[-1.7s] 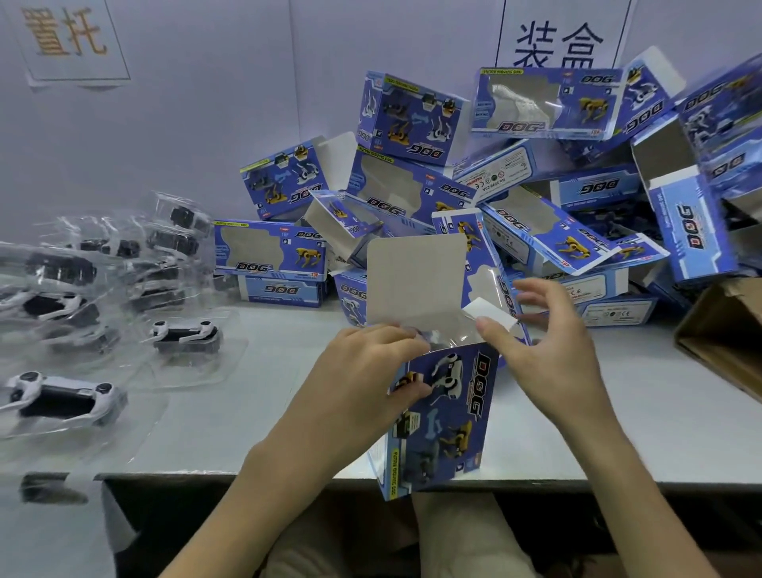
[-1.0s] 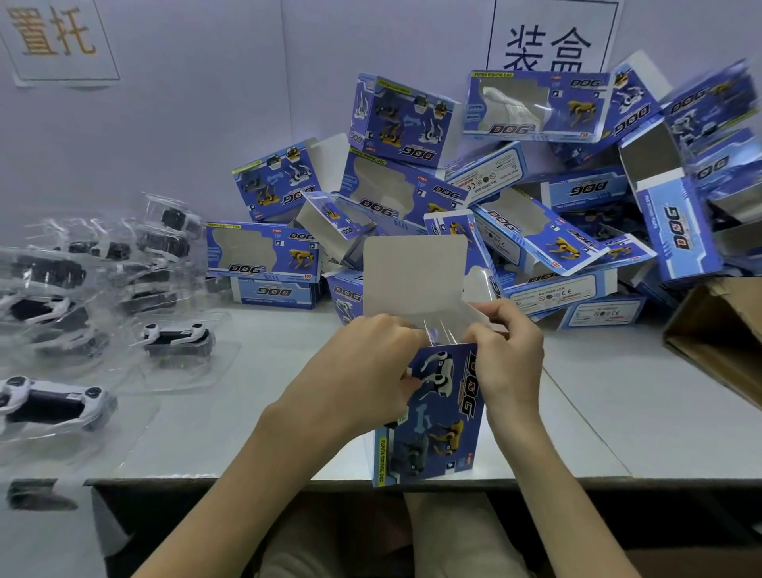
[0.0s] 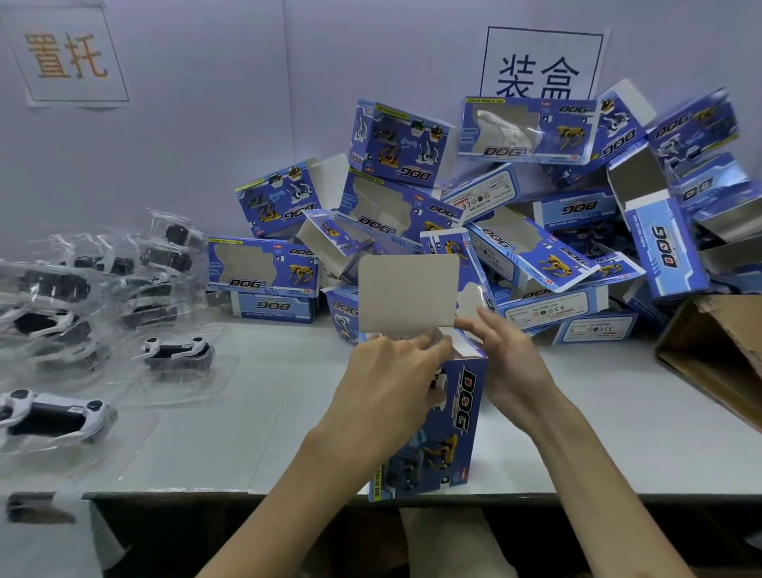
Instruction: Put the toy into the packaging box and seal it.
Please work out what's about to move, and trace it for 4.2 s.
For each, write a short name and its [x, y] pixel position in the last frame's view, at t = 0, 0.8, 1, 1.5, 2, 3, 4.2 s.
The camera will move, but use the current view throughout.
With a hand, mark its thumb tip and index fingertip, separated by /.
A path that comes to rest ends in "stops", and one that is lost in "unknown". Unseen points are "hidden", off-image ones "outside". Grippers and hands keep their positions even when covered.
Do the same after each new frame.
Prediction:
left hand: [452, 376]/[453, 331] [433, 373]/[448, 341] [435, 373]/[453, 342] [430, 369]/[454, 335] [417, 390]/[433, 357] [382, 383]/[387, 350] [430, 369]/[440, 357]
right hand: [462, 313]/[436, 326] [356, 233]/[380, 245] [357, 245]/[394, 292] [365, 266]/[418, 287] [400, 333]/[370, 316] [407, 350]/[361, 334] [448, 350]/[427, 332]

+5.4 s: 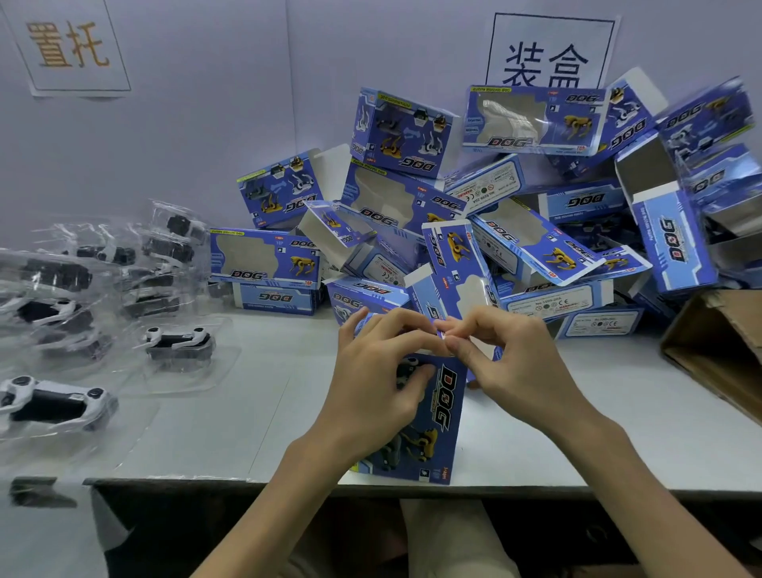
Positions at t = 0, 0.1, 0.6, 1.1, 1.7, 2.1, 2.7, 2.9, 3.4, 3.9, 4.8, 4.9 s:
left hand: [431, 364]/[446, 350] [433, 364]/[446, 349] [435, 367]/[442, 347] [430, 364]/[439, 348] [438, 364]/[445, 346] [435, 366]/[443, 356] [387, 351]/[388, 328] [378, 350]/[387, 328] [375, 343]/[382, 318] [373, 344]/[382, 326] stops
right hand: [445, 341]/[450, 344] [446, 347]/[448, 348] [449, 346]/[450, 344] [457, 364]/[446, 349] [439, 345]/[441, 344] [451, 367]/[443, 353] [440, 362]/[435, 339] [441, 358]/[437, 343] [448, 361]/[441, 338] [446, 358]/[440, 342] [602, 379]/[611, 378] [598, 375]/[601, 370]

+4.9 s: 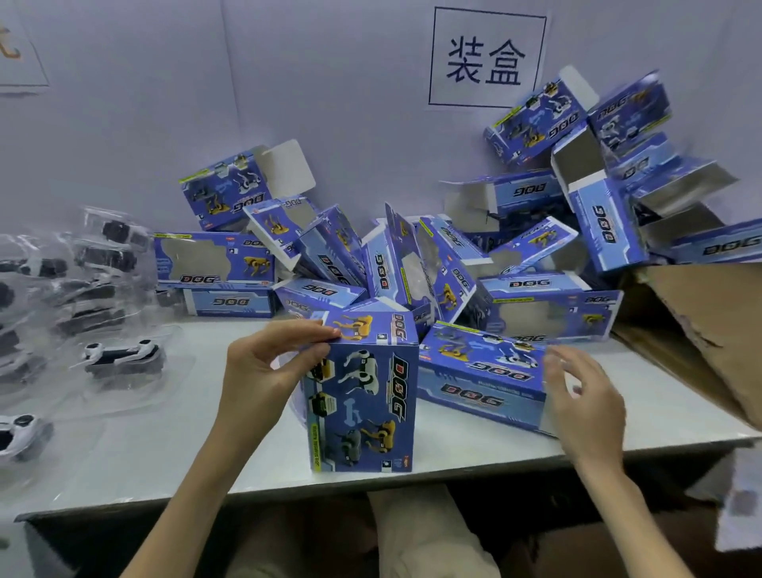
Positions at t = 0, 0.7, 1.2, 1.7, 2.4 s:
blue DOG toy box: [362, 397] [362, 395] [360, 399] [428, 406] [753, 261]
left hand: [324, 345]/[329, 324] [343, 365]/[305, 302] [333, 354]/[323, 308] [408, 456]/[394, 332] [353, 417]/[337, 362]
right hand: [543, 353]/[547, 348] [408, 374]/[410, 311] [397, 352]/[388, 341] [509, 330]/[448, 366] [689, 299]/[676, 301]

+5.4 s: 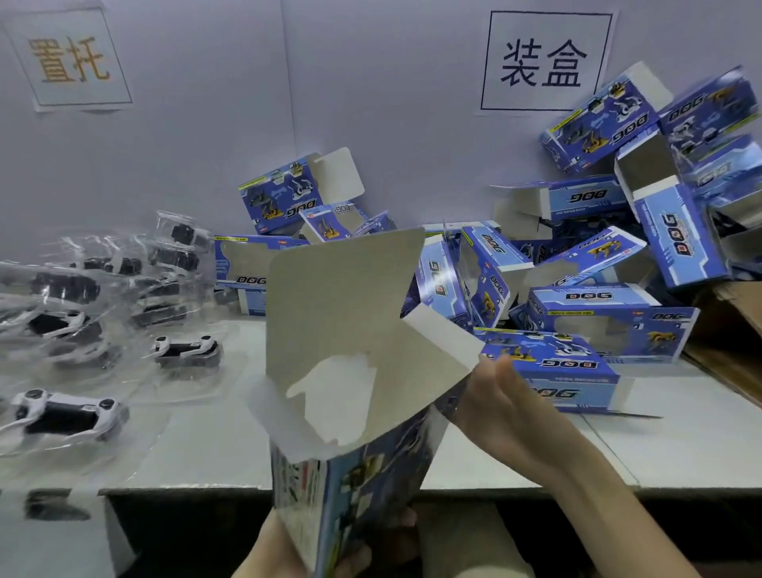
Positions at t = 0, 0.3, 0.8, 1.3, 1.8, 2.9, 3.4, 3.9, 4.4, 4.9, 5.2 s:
blue DOG toy box: hidden [397, 393] [418, 391] [514, 323] [571, 316] [313, 362] [336, 389] [341, 396] [350, 358] [372, 389] [382, 392]
toy robot dog in clear plastic tray: [68, 416] [68, 416] [73, 423] [405, 404] [463, 415] [452, 414] [501, 396] [457, 402] [397, 333] [365, 330] [367, 333]

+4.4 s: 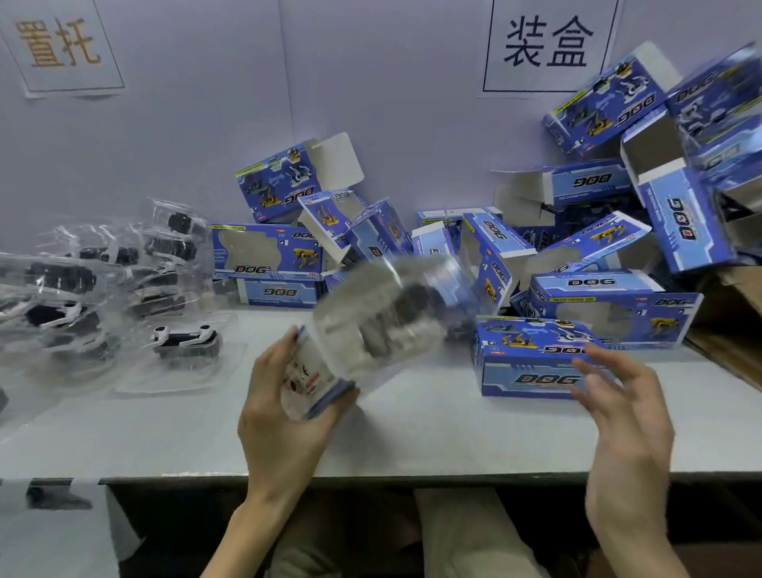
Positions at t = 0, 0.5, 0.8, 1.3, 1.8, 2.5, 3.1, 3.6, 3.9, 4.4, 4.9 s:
blue DOG toy box: [351, 346] [373, 376] [383, 379] [388, 389] stops
toy robot dog in clear plastic tray: [399, 319] [366, 317] [368, 320] hidden hidden hidden hidden hidden hidden hidden hidden
left hand: [356, 390]/[302, 329] [351, 371]/[314, 328] [356, 391]/[323, 341] [361, 398]/[328, 338] [375, 326]/[348, 263] [439, 352]/[420, 302] [438, 355]/[415, 307] [436, 365]/[413, 314] [436, 365]/[416, 318] [436, 368]/[417, 324] [428, 365]/[418, 307]
right hand: [590, 375]/[589, 350] [541, 391]/[535, 380] [451, 277]/[448, 316] [359, 315]/[379, 326] [364, 317]/[373, 332] [432, 301]/[436, 301] [436, 308]/[409, 307] [379, 151]/[362, 182] [304, 201]/[327, 228] [314, 209]/[368, 251] [329, 233]/[365, 260]

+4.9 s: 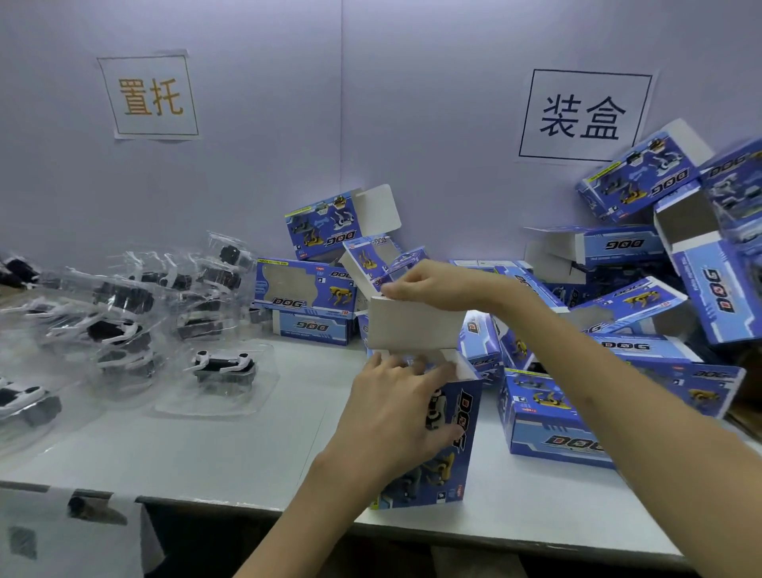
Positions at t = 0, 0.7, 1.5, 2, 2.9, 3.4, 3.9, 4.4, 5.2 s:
blue DOG toy box: [426, 439] [425, 439] [427, 436] [428, 439] [421, 444] [417, 438] [413, 437] [416, 437] [518, 417]
left hand: [465, 418]/[457, 358] [433, 447]/[441, 420] [409, 424]/[416, 373] [419, 411]/[436, 382] [445, 396]/[458, 383] [390, 387]/[399, 368] [383, 382]/[387, 360] [388, 381]/[393, 361] [547, 466]/[547, 393]
right hand: [378, 282]/[410, 309] [413, 368]/[392, 350] [462, 372]/[452, 359] [467, 385]/[452, 356] [475, 387]/[452, 376] [460, 396]/[458, 385] [432, 390]/[423, 368] [438, 388]/[433, 368] [611, 386]/[548, 408]

